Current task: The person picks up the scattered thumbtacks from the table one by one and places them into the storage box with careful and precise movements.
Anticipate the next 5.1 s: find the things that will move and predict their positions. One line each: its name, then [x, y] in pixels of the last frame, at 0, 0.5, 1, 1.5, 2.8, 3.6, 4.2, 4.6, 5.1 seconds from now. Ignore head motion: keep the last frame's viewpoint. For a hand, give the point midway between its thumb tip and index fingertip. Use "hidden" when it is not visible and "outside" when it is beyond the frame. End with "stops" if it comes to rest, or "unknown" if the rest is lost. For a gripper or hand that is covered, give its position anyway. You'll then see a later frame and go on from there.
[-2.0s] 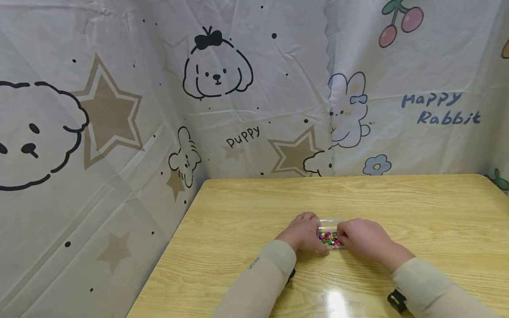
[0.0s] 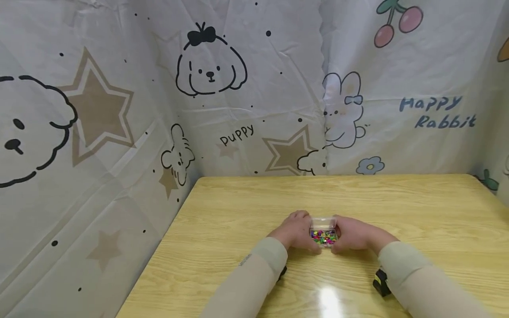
green thumbtack: hidden hidden [290, 242] [289, 243] hidden [275, 235] hidden hidden hidden
left hand: [309, 233] [305, 227] [288, 225] [284, 232] [300, 232] [309, 236] [305, 237] [294, 230] [283, 235]

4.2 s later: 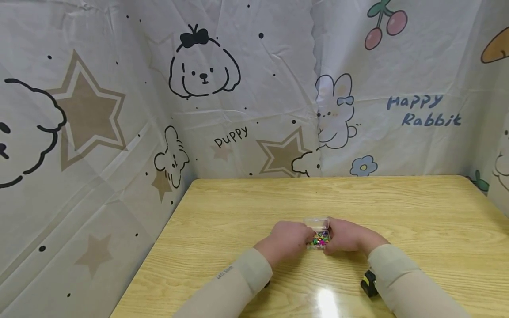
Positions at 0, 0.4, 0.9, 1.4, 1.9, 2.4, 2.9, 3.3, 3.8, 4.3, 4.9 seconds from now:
blue thumbtack: hidden hidden hidden hidden hidden hidden hidden hidden [290, 229] [273, 241] hidden
left hand: [299, 238] [288, 232] [276, 237] [278, 238] [289, 237] [298, 236] [299, 238] [299, 238] [283, 226] [270, 232] [269, 232]

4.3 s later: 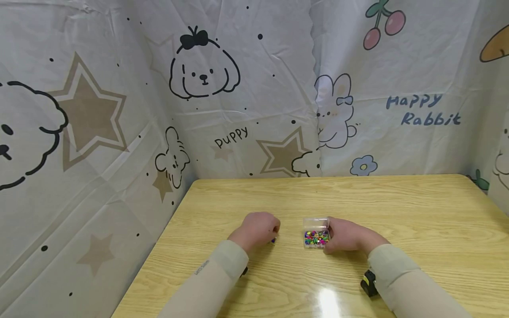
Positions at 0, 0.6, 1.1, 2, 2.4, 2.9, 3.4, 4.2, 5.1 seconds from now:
left hand: [270, 231] [269, 232] [278, 235] [295, 236] [296, 235] [300, 237] [300, 238] [286, 224] [265, 227]

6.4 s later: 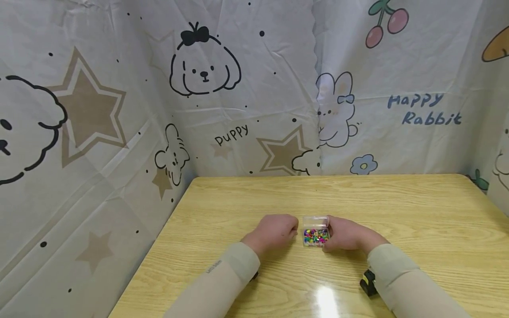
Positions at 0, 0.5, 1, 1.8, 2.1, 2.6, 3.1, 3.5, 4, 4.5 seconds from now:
metallic thumbtack: hidden hidden hidden hidden [281, 226] [268, 228] hidden hidden hidden hidden
left hand: [288, 229] [299, 233] [300, 236] [290, 229] [276, 225] [262, 226] [265, 230] [267, 228] [280, 230] [293, 231]

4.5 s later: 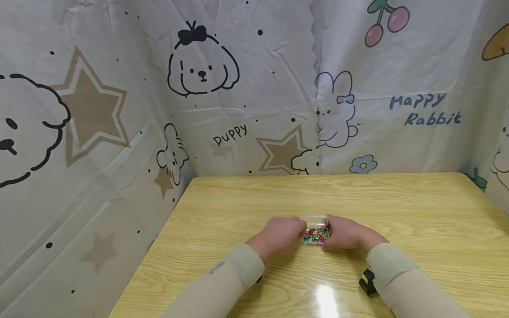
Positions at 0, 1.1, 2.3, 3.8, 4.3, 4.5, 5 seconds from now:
left hand: [294, 231] [298, 237] [265, 230] [261, 234] [261, 234] [266, 232] [284, 233]

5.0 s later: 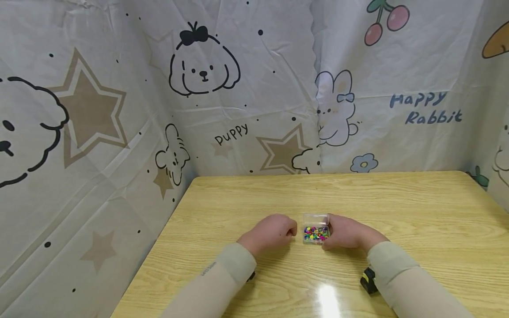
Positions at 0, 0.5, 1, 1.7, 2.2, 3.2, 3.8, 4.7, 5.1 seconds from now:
metallic thumbtack: hidden hidden hidden [287, 229] [270, 227] hidden hidden hidden hidden
left hand: [284, 231] [299, 232] [299, 235] [283, 226] [264, 229] [265, 227] [276, 225] [300, 233] [299, 233]

